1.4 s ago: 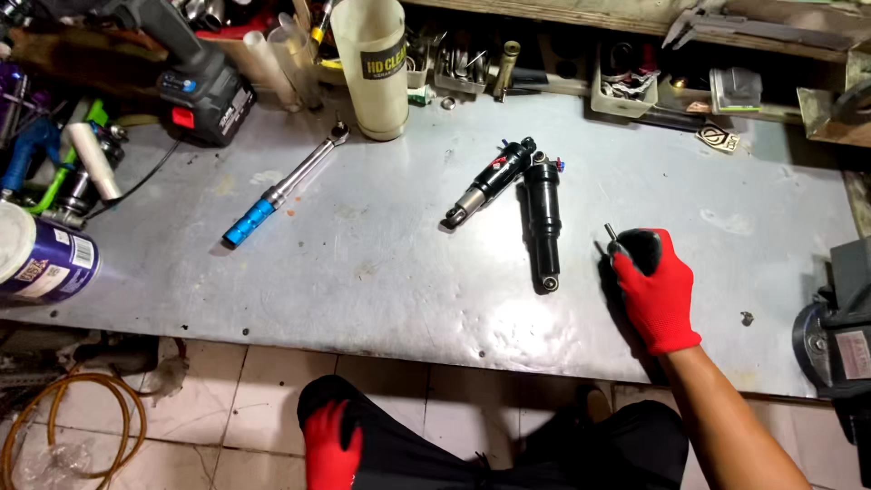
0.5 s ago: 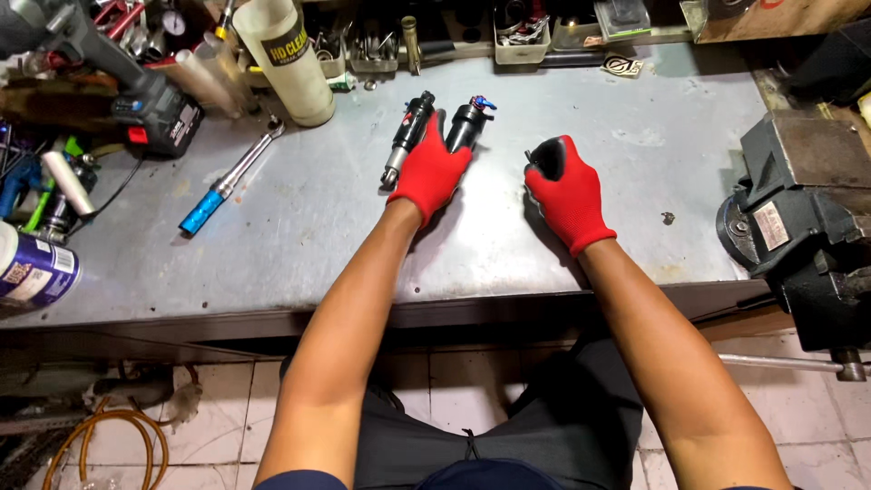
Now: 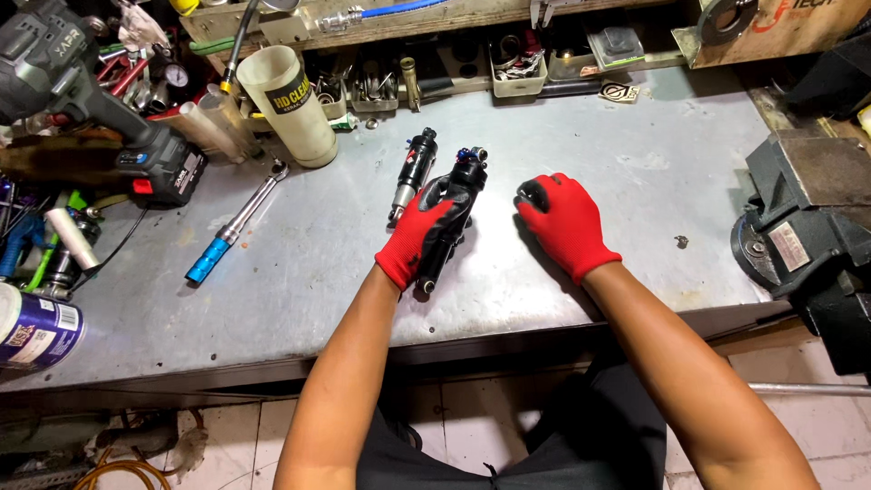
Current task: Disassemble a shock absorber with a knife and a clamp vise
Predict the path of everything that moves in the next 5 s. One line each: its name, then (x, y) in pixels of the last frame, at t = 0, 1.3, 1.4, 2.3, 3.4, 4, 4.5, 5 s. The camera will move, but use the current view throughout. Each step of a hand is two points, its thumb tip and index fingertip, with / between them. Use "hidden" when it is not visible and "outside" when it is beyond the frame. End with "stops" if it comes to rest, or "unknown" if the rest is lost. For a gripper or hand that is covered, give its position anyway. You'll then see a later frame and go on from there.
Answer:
left hand: (461, 200)/(459, 187) (479, 225)/(460, 176) (480, 223)/(462, 174) (483, 220)/(463, 172) (484, 219)/(465, 172) (485, 221)/(466, 175) (473, 212)/(457, 171) (473, 209)/(457, 171)
right hand: (521, 201)/(526, 188) (505, 192)/(511, 182) (506, 193)/(509, 189) (504, 193)/(512, 179) (505, 197)/(511, 175) (512, 195)/(515, 183) (522, 190)/(528, 185) (499, 198)/(514, 185)

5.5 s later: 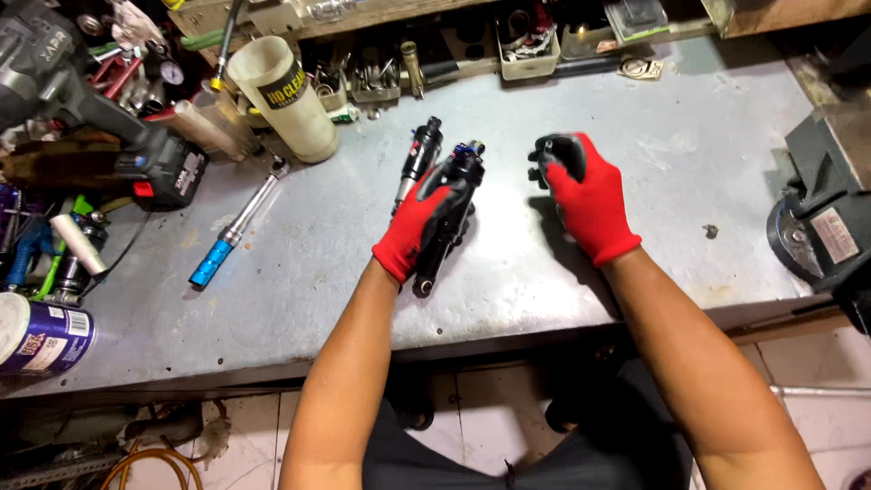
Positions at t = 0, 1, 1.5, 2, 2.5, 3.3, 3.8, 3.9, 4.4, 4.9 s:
large black shock absorber with blue lever: (448, 218) (457, 225) stops
small silver valve core tool: (547, 147) (502, 172) (502, 176) stops
left hand: (466, 185)/(459, 155) (477, 194)/(468, 167) (482, 192)/(459, 156) (484, 199)/(465, 160) stops
right hand: (541, 162)/(539, 140) (509, 185)/(515, 161) (510, 187)/(513, 164) (507, 186)/(508, 187) (506, 189)/(513, 197) (499, 184)/(513, 187) (501, 188)/(511, 191) (499, 190)/(508, 186) (500, 184)/(511, 191) (499, 185)/(510, 182)

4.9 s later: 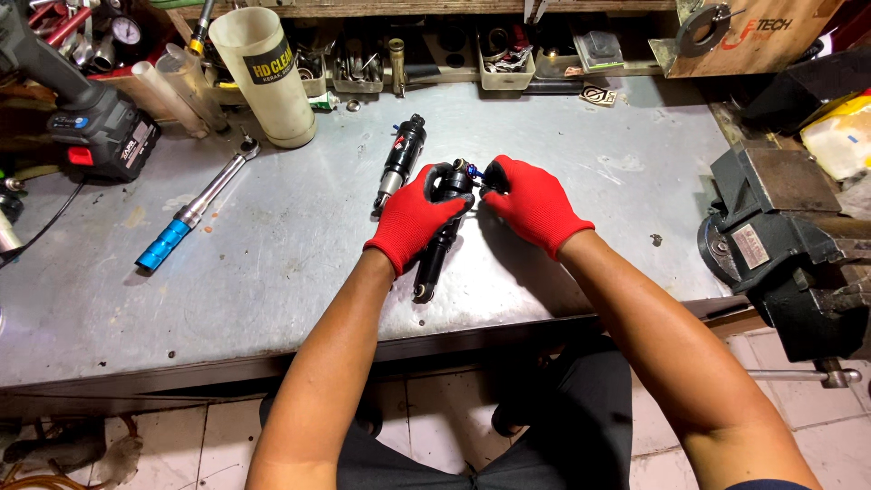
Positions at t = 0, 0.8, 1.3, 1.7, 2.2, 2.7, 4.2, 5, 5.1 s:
right hand: (482, 189)/(491, 188) (485, 192)/(486, 179) (483, 195)/(488, 177) (478, 198)/(485, 179) (476, 199)/(485, 178) (483, 198)/(488, 177) (487, 183)/(487, 147) (494, 182)/(498, 151) (493, 181)/(498, 149)

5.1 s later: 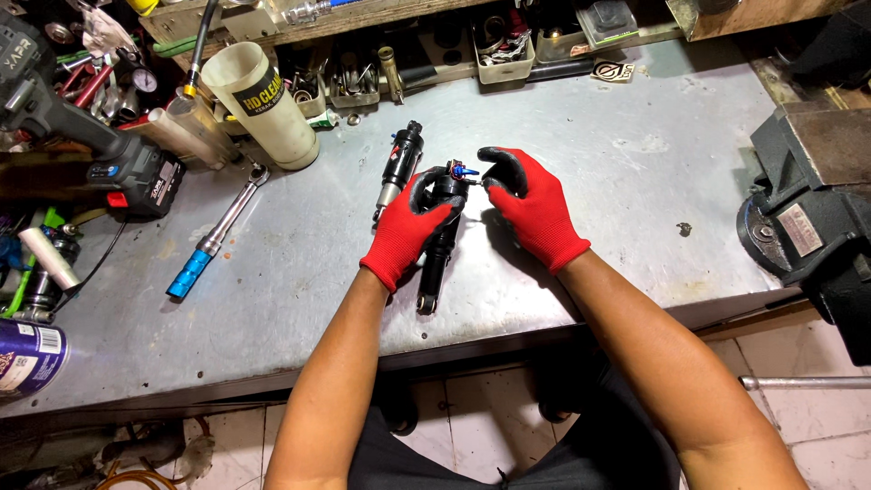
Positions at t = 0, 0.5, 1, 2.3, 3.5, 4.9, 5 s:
large black shock absorber with blue lever: (441, 235) (447, 237) (446, 236) (446, 235) (445, 236) (427, 223) (424, 224)
small silver valve core tool: (482, 184) (486, 183) (482, 183) (480, 182) (495, 184) (535, 145) (531, 159)
left hand: (463, 204)/(442, 166) (468, 204)/(448, 164) (466, 202)/(444, 162) (469, 201)/(444, 163) (466, 202)/(443, 163) (432, 174)/(417, 151) (424, 176)/(424, 167)
right hand: (486, 182)/(489, 148) (494, 174)/(493, 136) (486, 182)/(489, 136) (486, 181)/(483, 138) (482, 187)/(489, 179) (534, 150)/(539, 147) (540, 153)/(543, 151)

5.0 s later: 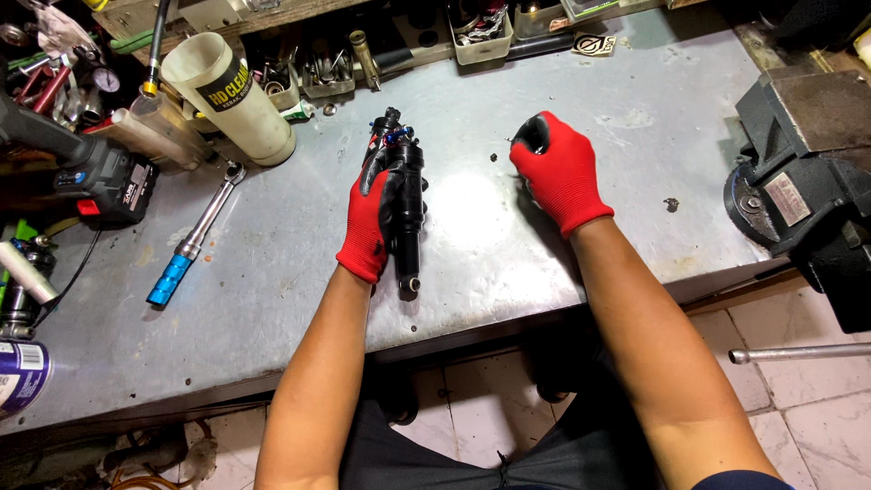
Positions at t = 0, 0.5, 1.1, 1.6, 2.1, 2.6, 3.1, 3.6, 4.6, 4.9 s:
large black shock absorber with blue lever: (408, 214) (420, 217) (413, 217) (411, 214) (415, 213) (403, 206) (410, 210) (599, 269) (795, 234) (770, 243)
small silver valve core tool: (513, 140) (492, 162) (519, 131) (509, 138) (514, 131) (508, 149) (480, 149) (521, 154) stops
steel bench vise handle: (806, 353) (806, 353) (806, 353) (806, 353) (806, 353) (806, 353) (806, 353) (806, 353) outside outside
left hand: (405, 164)/(406, 155) (422, 169)/(406, 148) (407, 159)/(432, 174) (400, 160)/(441, 171) (408, 157)/(446, 174) (391, 152)/(423, 158) (401, 162)/(424, 161) (634, 251)/(641, 212) (870, 252)/(849, 205) (856, 228)/(836, 201)
right hand: (523, 133)/(526, 131) (501, 164)/(507, 156) (516, 139)/(516, 124) (509, 142)/(511, 122) (510, 135)/(518, 118) (526, 154)/(533, 140) (495, 154)/(502, 134) (637, 401)/(643, 368) outside outside

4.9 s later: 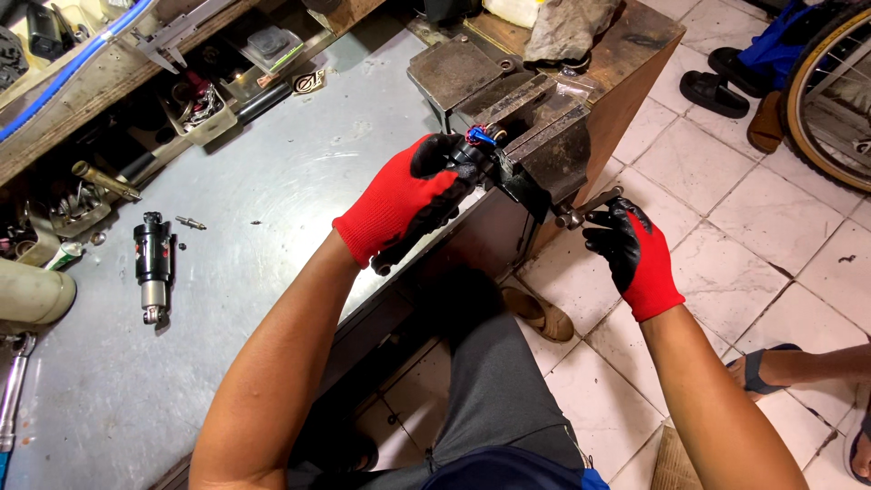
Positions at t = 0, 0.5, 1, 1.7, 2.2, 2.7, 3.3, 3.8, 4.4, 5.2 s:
large black shock absorber with blue lever: (438, 197) (437, 190) (430, 189) (432, 189) (433, 187) (432, 186) (431, 183) (438, 193) (453, 176) (425, 197)
steel bench vise handle: (589, 206) (608, 185) (529, 250) (616, 175) (591, 201) (589, 203) (571, 210) (565, 226) (574, 217) (534, 245)
left hand: (468, 165)/(465, 147) (466, 168)/(478, 143) (474, 170)/(473, 138) (465, 162)/(471, 153) (463, 162)/(476, 157) (479, 168)/(479, 156) (400, 173)/(420, 205) (413, 227)/(410, 194) (474, 203)/(457, 153) (449, 220)/(434, 167)
right hand: (614, 210)/(603, 203) (655, 159)/(668, 121) (515, 276)/(508, 270) (652, 176)/(651, 148) (605, 182)/(615, 164) (579, 192)/(594, 205) (557, 209)/(552, 226) (536, 281)/(535, 265) (581, 212)/(534, 213) (490, 285)/(499, 241)

